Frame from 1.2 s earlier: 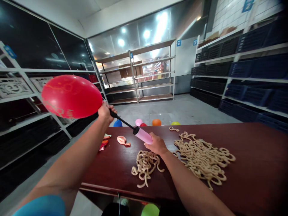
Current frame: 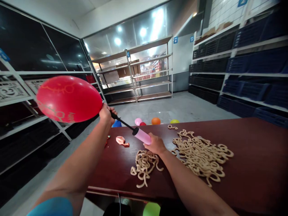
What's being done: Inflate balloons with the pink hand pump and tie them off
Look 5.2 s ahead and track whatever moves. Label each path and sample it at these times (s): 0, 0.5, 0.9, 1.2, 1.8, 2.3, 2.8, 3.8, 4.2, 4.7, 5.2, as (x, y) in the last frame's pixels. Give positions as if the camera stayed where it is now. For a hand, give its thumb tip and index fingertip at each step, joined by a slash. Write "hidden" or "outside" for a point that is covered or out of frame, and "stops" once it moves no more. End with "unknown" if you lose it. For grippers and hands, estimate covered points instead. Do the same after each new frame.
red Hello Kitty balloon: (69, 99) (87, 108) (67, 91) (97, 105) (58, 90) (94, 112) (58, 102) (103, 129) (119, 118) (130, 119) (142, 120)
pink hand pump: (141, 135) (138, 136) (140, 136) (140, 135) (138, 136) (139, 136) (138, 137) (148, 140) (169, 147) (147, 146) (147, 146)
left hand: (106, 102)/(107, 109) (117, 111)/(119, 117) (103, 100)/(104, 107) (124, 111)/(126, 118) (100, 98)/(100, 105) (123, 115)/(124, 122) (101, 102)/(104, 110) (127, 126)/(129, 130) (129, 133)/(130, 136) unknown
right hand: (145, 144)/(148, 138) (145, 144)/(147, 137) (145, 144)/(147, 138) (145, 143)/(148, 138) (144, 144)/(146, 138) (145, 144)/(148, 137) (144, 144)/(147, 138) (145, 144)/(139, 135) (158, 140)/(157, 136) unknown

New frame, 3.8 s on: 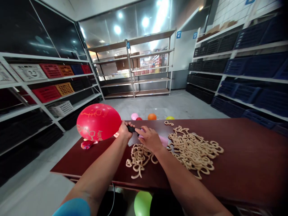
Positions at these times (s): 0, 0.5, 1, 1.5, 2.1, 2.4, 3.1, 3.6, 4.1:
red Hello Kitty balloon: (99, 122) (117, 111) (127, 113) (140, 115) (141, 112) (124, 115) (136, 114) stops
pink hand pump: (146, 134) (165, 142) (143, 139) stops
left hand: (124, 120)/(126, 124) (126, 127)/(126, 130) unknown
right hand: (141, 138)/(136, 129) (154, 135)/(153, 131) unknown

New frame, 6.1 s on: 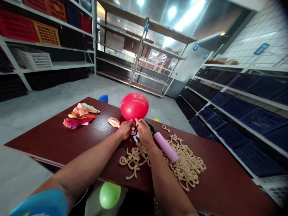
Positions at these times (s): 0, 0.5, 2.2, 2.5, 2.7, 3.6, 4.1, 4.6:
red Hello Kitty balloon: (135, 107) (136, 106) (151, 110) (140, 109) (140, 109) (138, 109) stops
left hand: (134, 119)/(135, 122) (135, 120)/(135, 124) (135, 122)/(134, 124) (132, 120)/(132, 125) (131, 120)/(131, 125) (135, 126)/(135, 129) stops
right hand: (140, 127)/(136, 119) (140, 125)/(138, 119) (136, 126)/(134, 127) (136, 127)/(135, 128) (135, 127)/(134, 128) (136, 126)/(138, 128) (138, 125)/(137, 126) (136, 125)/(136, 123)

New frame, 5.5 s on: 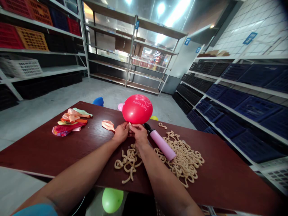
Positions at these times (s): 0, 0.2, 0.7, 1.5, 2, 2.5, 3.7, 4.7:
red Hello Kitty balloon: (137, 110) (135, 109) (130, 108) (128, 111) (136, 103) hidden hidden hidden
pink hand pump: (161, 143) (161, 143) (161, 143) (161, 143) (161, 143) (161, 143) (161, 143) (144, 140)
peach balloon: (108, 125) (108, 125) (108, 125) (108, 125) (108, 125) (108, 125) (127, 120) (111, 119)
beige string tie: (130, 125) (129, 125) (135, 127) (134, 130) (132, 113) hidden hidden hidden
left hand: (130, 124)/(131, 127) (131, 123)/(130, 126) (137, 127)/(134, 131) (134, 131)/(131, 131) (131, 111)/(130, 113) (107, 123)/(105, 123) (127, 123)/(128, 123) (118, 117)/(118, 115)
right hand: (130, 125)/(132, 125) (131, 124)/(133, 126) (138, 123)/(139, 124) (138, 123)/(139, 125) (136, 124)/(137, 124) (130, 127)/(130, 125) (136, 122)/(136, 119) (151, 151)/(151, 138)

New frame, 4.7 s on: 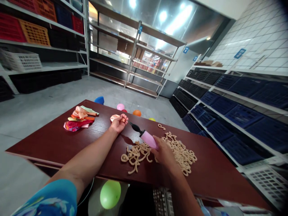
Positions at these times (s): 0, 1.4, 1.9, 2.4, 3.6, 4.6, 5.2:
pink hand pump: (147, 139) (134, 129) (135, 127) (141, 124) (143, 125) (144, 125) (141, 124)
peach balloon: (116, 118) (114, 117) (110, 113) (95, 67) (113, 50) (113, 56) (116, 73)
left hand: (123, 117)/(123, 115) (117, 112)/(119, 115) (116, 103)/(121, 109) (110, 71)/(114, 79) (125, 66)/(126, 74) (128, 71)/(128, 79) (128, 87)/(130, 93)
right hand: (153, 148)/(153, 136) (138, 136)/(140, 125) (137, 138)/(141, 128) (141, 134)/(143, 127) stops

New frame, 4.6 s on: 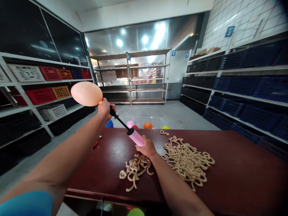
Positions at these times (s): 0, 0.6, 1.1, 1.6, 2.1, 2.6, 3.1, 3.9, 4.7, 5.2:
peach balloon: (87, 94) (94, 102) (87, 101) (91, 101) (91, 106) (84, 101) (96, 106) (82, 98) (77, 89) (95, 112)
left hand: (106, 97)/(108, 102) (111, 108)/(113, 112) (106, 103)/(109, 108) (110, 107)/(112, 111) (111, 108)/(114, 113) (106, 105)/(108, 110) (115, 110)/(117, 114) (105, 104)/(106, 108) (100, 97)/(103, 101) (115, 113)/(118, 119)

